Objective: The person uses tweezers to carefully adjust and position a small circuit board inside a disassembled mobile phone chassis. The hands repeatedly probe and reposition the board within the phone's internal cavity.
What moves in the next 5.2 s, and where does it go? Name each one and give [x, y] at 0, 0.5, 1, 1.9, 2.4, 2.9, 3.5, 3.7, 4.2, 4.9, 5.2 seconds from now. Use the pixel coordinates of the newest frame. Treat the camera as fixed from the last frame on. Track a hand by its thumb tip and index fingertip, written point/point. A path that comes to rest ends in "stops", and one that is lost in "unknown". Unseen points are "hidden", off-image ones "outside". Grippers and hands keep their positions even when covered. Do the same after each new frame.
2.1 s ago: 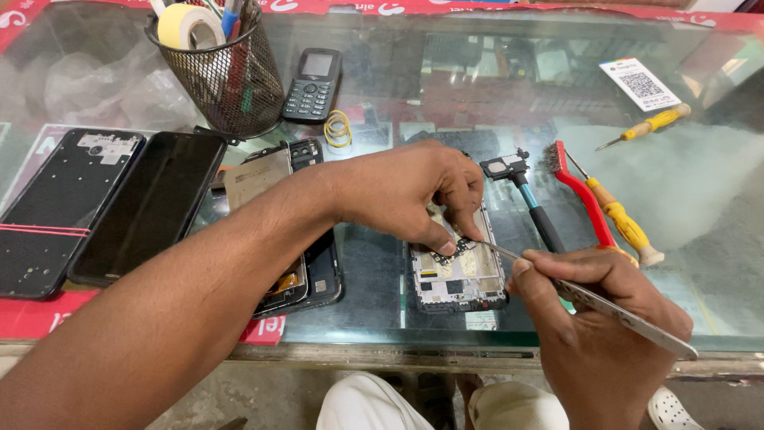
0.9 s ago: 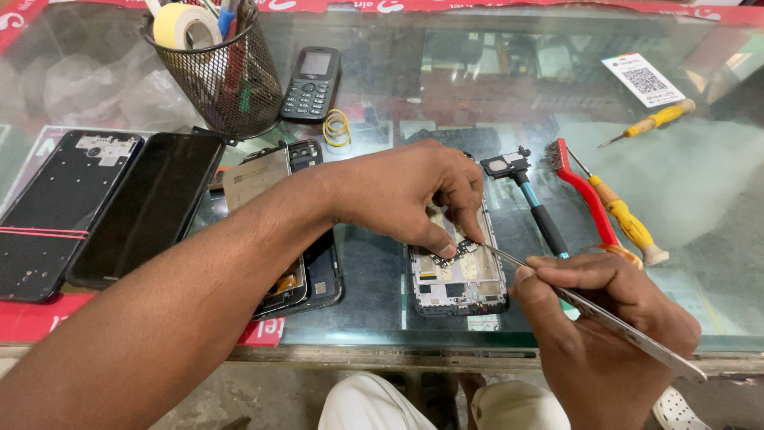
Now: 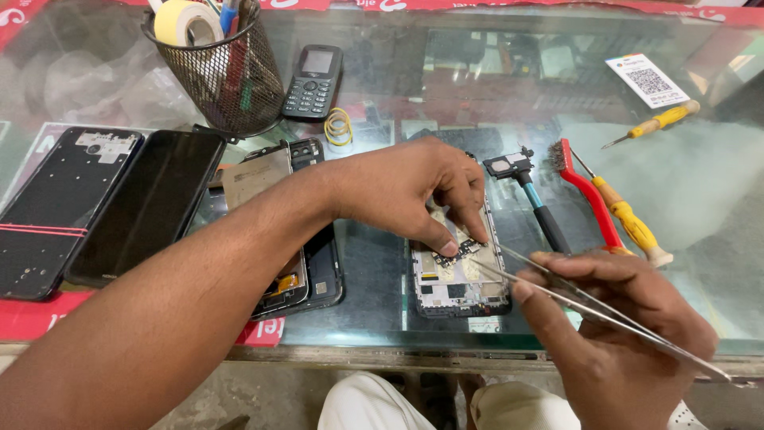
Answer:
metal tweezers: [606, 315] [590, 322] [611, 332] [618, 337] [617, 338] [614, 321] [603, 331] [604, 334] [603, 331] [591, 337] [589, 338]
small black circuit board: [457, 252] [458, 256] [465, 264] [460, 233] [466, 215] [472, 236] [466, 257] stops
left hand: [444, 258]/[485, 239] [447, 258]/[484, 245] [438, 287]/[480, 242] [437, 235]/[483, 236] [463, 199]/[495, 206] [482, 209]/[498, 213] [478, 241]/[486, 230] [479, 232]/[486, 213] [447, 267]/[472, 238] stops
right hand: [528, 282]/[554, 266] [507, 305]/[526, 267] [529, 290]/[545, 279] [535, 288]/[555, 275] [534, 286]/[554, 274] [547, 288]/[577, 258] [545, 313]/[564, 297] [541, 310]/[557, 297] [542, 304]/[555, 297] [523, 294]/[538, 287] [517, 295]/[531, 285]

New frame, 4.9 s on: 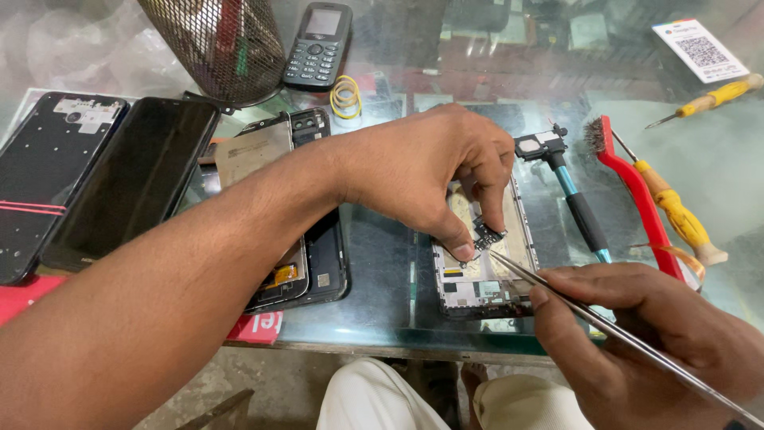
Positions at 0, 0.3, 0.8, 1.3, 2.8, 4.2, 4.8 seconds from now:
metal tweezers: [623, 338] [620, 339] [600, 341] [601, 339] hidden [627, 345] [632, 341]
black and orange flex cable: [684, 258] [684, 258] [694, 277] [698, 276] [707, 175] stops
right hand: [546, 288]/[564, 281] [539, 288]/[555, 278] [529, 288]/[549, 292] [529, 291]/[562, 275] [707, 250]/[728, 217] [551, 316]/[560, 285] [558, 317]/[571, 280]

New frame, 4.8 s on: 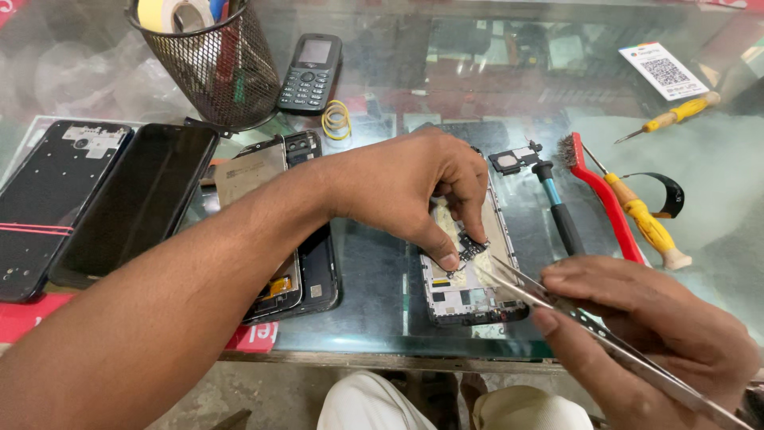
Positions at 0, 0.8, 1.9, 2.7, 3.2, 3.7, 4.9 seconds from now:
metal tweezers: [611, 344] [602, 341] [610, 345] [588, 345] [604, 338] [596, 342] [596, 343]
left hand: [447, 269]/[476, 240] [447, 268]/[479, 239] [458, 242]/[475, 229] stops
right hand: [543, 323]/[553, 287] [526, 324]/[534, 287] [534, 299]/[549, 289] [518, 296]/[536, 293] [527, 292]/[541, 292] [528, 295]/[546, 286] [530, 288]/[545, 286]

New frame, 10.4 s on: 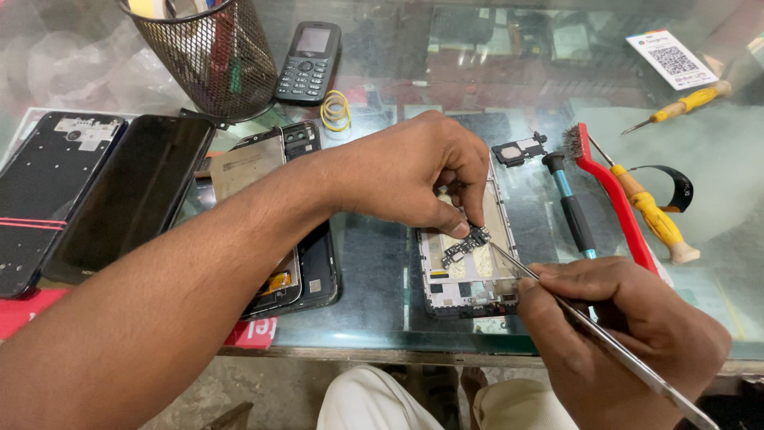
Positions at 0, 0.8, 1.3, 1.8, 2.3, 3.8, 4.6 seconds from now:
metal tweezers: [600, 334] [600, 334] [605, 333] [609, 328] [613, 325] [613, 334] [615, 335]

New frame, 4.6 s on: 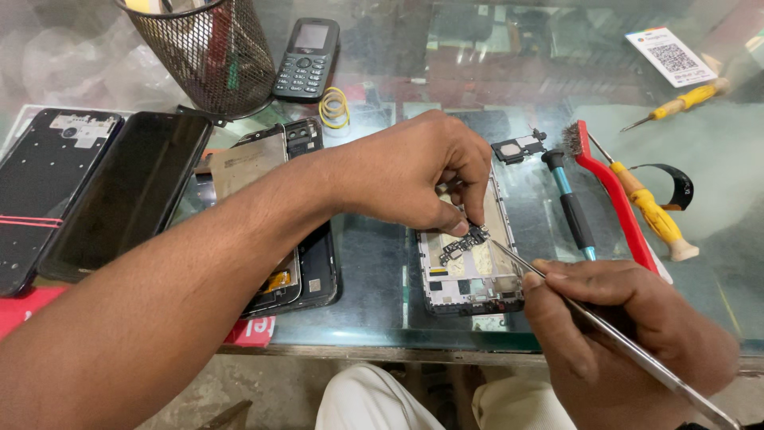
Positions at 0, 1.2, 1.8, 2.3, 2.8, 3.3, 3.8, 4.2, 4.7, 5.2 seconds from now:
metal tweezers: [614, 333] [611, 335] [609, 335] [611, 335] [611, 334] [610, 334] [607, 334] [604, 332] [603, 335] [596, 334]

